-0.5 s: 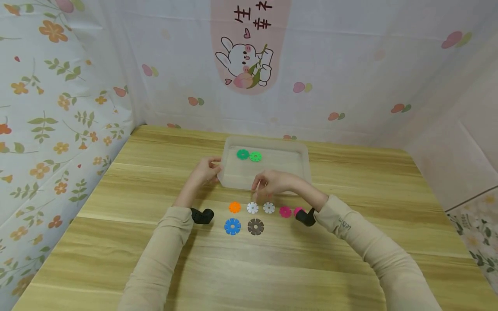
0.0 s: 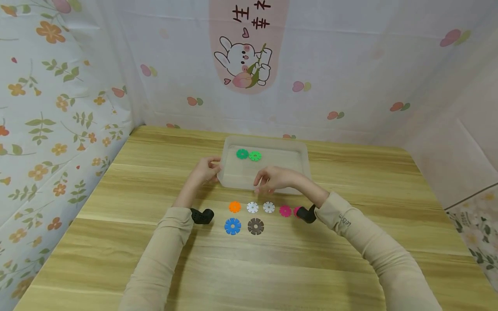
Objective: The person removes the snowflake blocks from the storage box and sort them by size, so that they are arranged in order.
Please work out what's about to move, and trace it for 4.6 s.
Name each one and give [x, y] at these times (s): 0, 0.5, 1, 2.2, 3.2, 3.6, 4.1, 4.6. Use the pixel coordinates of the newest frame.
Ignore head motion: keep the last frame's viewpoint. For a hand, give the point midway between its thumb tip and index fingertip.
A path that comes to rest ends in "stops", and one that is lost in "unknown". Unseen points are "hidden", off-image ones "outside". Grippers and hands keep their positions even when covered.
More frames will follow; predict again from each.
right hand: [259, 191] [258, 183] [259, 174] [262, 163] [261, 157] stops

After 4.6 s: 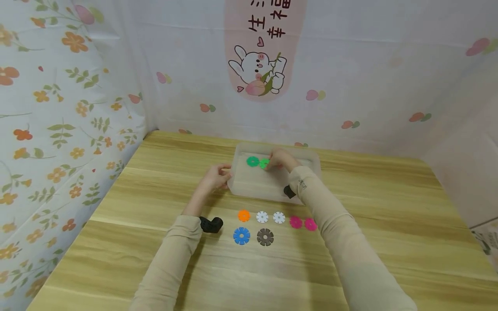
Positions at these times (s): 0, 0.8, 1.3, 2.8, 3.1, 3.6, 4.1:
light green snowflake block: [265, 164] [267, 164] [269, 164] [277, 171] [279, 173] [281, 176] [282, 177]
right hand: [270, 165] [273, 163] [274, 161] [283, 167] [284, 169] stops

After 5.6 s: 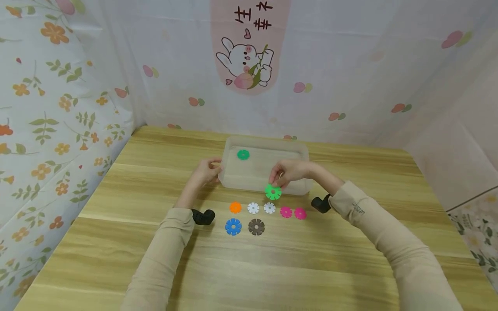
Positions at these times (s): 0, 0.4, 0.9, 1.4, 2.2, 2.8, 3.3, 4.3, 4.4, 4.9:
light green snowflake block: [273, 192] [278, 203] [278, 219] [278, 225] stops
right hand: [276, 186] [283, 197] [281, 214] [280, 221] [280, 218] [276, 195] [275, 181] [258, 165] [258, 164] [253, 159]

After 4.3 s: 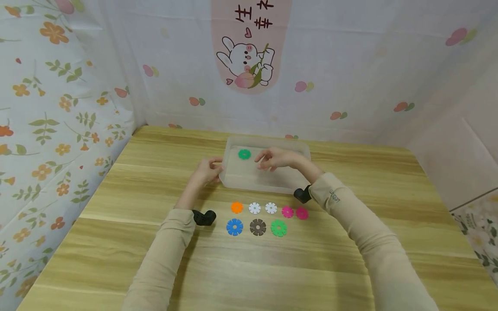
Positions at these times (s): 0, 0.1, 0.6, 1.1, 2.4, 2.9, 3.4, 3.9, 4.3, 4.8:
dark green snowflake block: [244, 155] [244, 155] [244, 155] [244, 155] [244, 155] [245, 157] [246, 157] [246, 156] [250, 156] [256, 158]
right hand: [259, 165] [259, 164] [253, 159] [249, 154] [247, 156] [249, 157] [250, 154] [248, 154] [251, 154] [259, 153]

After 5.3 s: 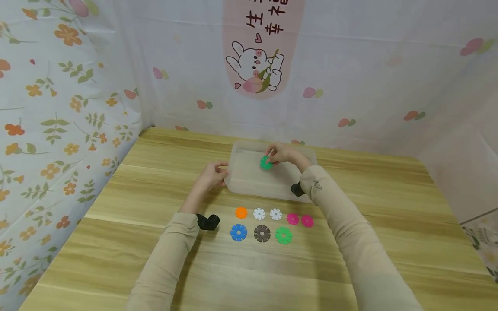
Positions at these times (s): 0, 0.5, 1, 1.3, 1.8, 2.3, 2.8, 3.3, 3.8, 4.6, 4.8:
dark green snowflake block: [266, 163] [272, 166] [277, 169] [280, 171] [285, 175] [292, 179] [295, 183] [298, 192] [302, 206] [305, 231] [305, 233]
right hand: [269, 159] [275, 162] [280, 165] [283, 168] [289, 172] [295, 176] [298, 181] [301, 189] [305, 204] [308, 227] [308, 228]

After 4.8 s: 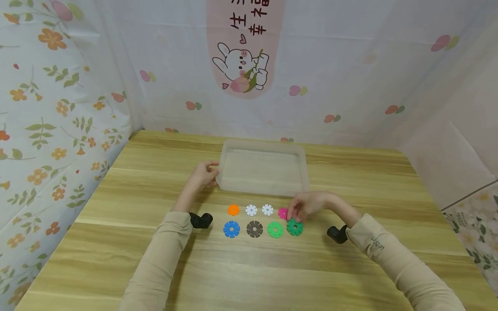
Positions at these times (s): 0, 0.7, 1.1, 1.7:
right hand: [297, 222] [300, 215] [308, 205] unknown

